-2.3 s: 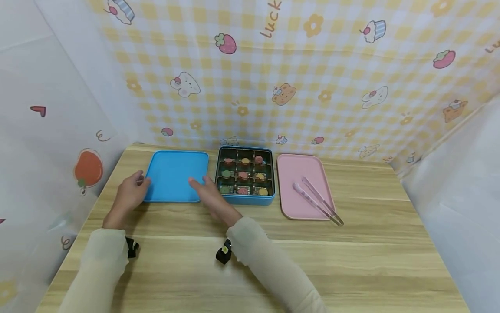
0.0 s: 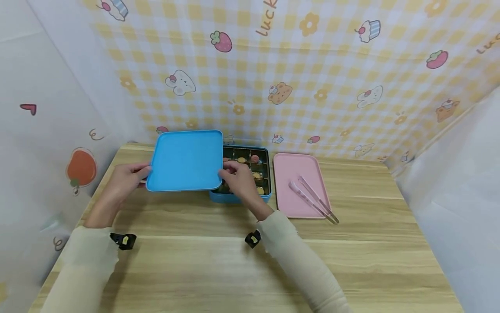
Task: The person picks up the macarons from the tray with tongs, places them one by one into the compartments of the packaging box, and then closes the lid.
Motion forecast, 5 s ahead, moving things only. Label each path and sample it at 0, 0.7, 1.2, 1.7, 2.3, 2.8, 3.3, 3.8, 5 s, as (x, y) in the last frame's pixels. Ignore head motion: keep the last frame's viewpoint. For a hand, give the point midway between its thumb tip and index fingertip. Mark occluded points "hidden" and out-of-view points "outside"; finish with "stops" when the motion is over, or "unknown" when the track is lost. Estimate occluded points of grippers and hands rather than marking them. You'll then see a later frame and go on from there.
blue square box lid: (186, 161) (206, 153) (214, 147) (205, 146) (216, 153) (231, 152) (240, 155) (241, 166) (240, 171)
left hand: (146, 164) (166, 157) (174, 158) (171, 146) (176, 145) (192, 142) (204, 145) (209, 156) (210, 163)
right hand: (215, 167) (234, 162) (245, 154) (249, 150) (254, 148) (260, 142) (267, 146) (265, 157) (263, 163)

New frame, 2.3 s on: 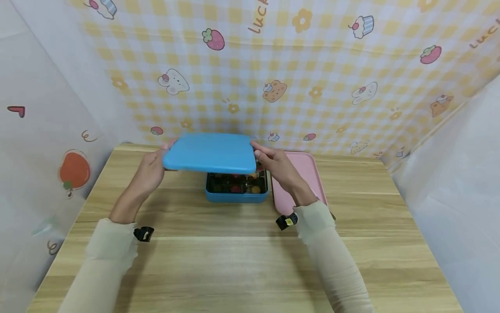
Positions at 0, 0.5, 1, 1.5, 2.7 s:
blue square box lid: (211, 153) (226, 151) (236, 154) (237, 165) (236, 171)
left hand: (170, 145) (186, 142) (199, 145) (204, 156) (206, 162)
right hand: (249, 147) (256, 141) (263, 144) (261, 156) (259, 161)

